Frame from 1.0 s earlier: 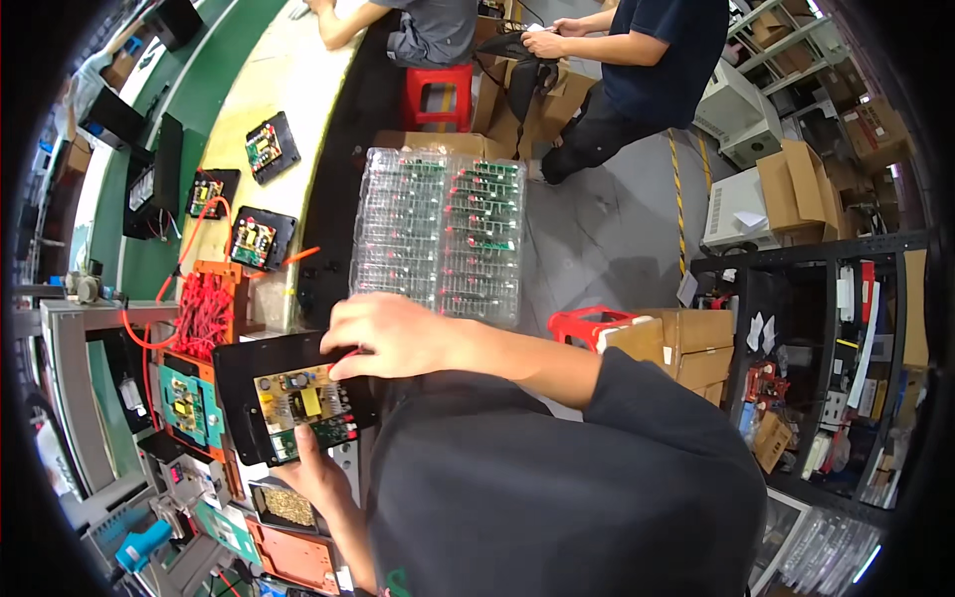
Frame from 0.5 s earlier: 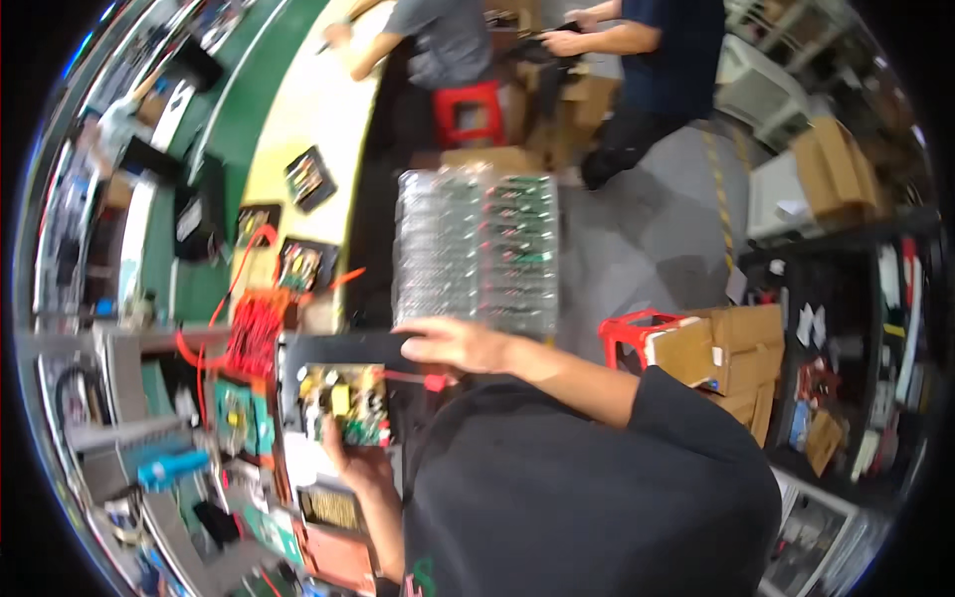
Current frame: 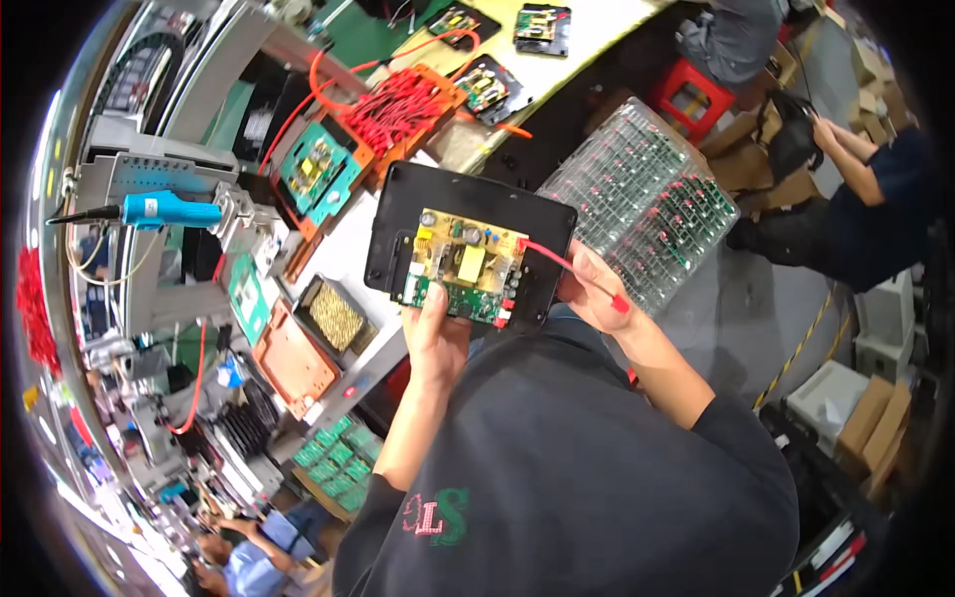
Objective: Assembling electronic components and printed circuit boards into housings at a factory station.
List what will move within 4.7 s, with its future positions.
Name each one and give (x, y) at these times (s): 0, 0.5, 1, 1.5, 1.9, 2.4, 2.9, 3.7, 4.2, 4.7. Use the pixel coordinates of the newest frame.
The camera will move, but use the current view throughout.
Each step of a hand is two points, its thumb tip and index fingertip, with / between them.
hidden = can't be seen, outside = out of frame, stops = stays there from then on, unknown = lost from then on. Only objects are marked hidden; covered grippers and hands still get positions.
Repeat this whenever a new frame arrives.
black housing plate with yellow circuit board and red wire: (469, 254) (632, 174) (629, 48) (580, 46) (542, 47) (499, 57) hidden hidden hidden hidden
left hand: (435, 288)/(434, 253) (501, 339)/(501, 308) (479, 355)/(483, 326) (520, 320)/(529, 295) (510, 282)/(518, 256) (334, 408)/(331, 390) (332, 407)/(335, 402) (313, 361)/(309, 360) (314, 357)/(309, 359) (285, 408)/(274, 408)
right hand: (560, 260)/(529, 237) (650, 207)/(646, 195) (636, 65)/(634, 59) outside (531, 49)/(518, 30) (525, 36)/(516, 37) (301, 395)/(311, 398) (319, 423)/(316, 427) (321, 418)/(315, 422) (325, 430)/(319, 432)

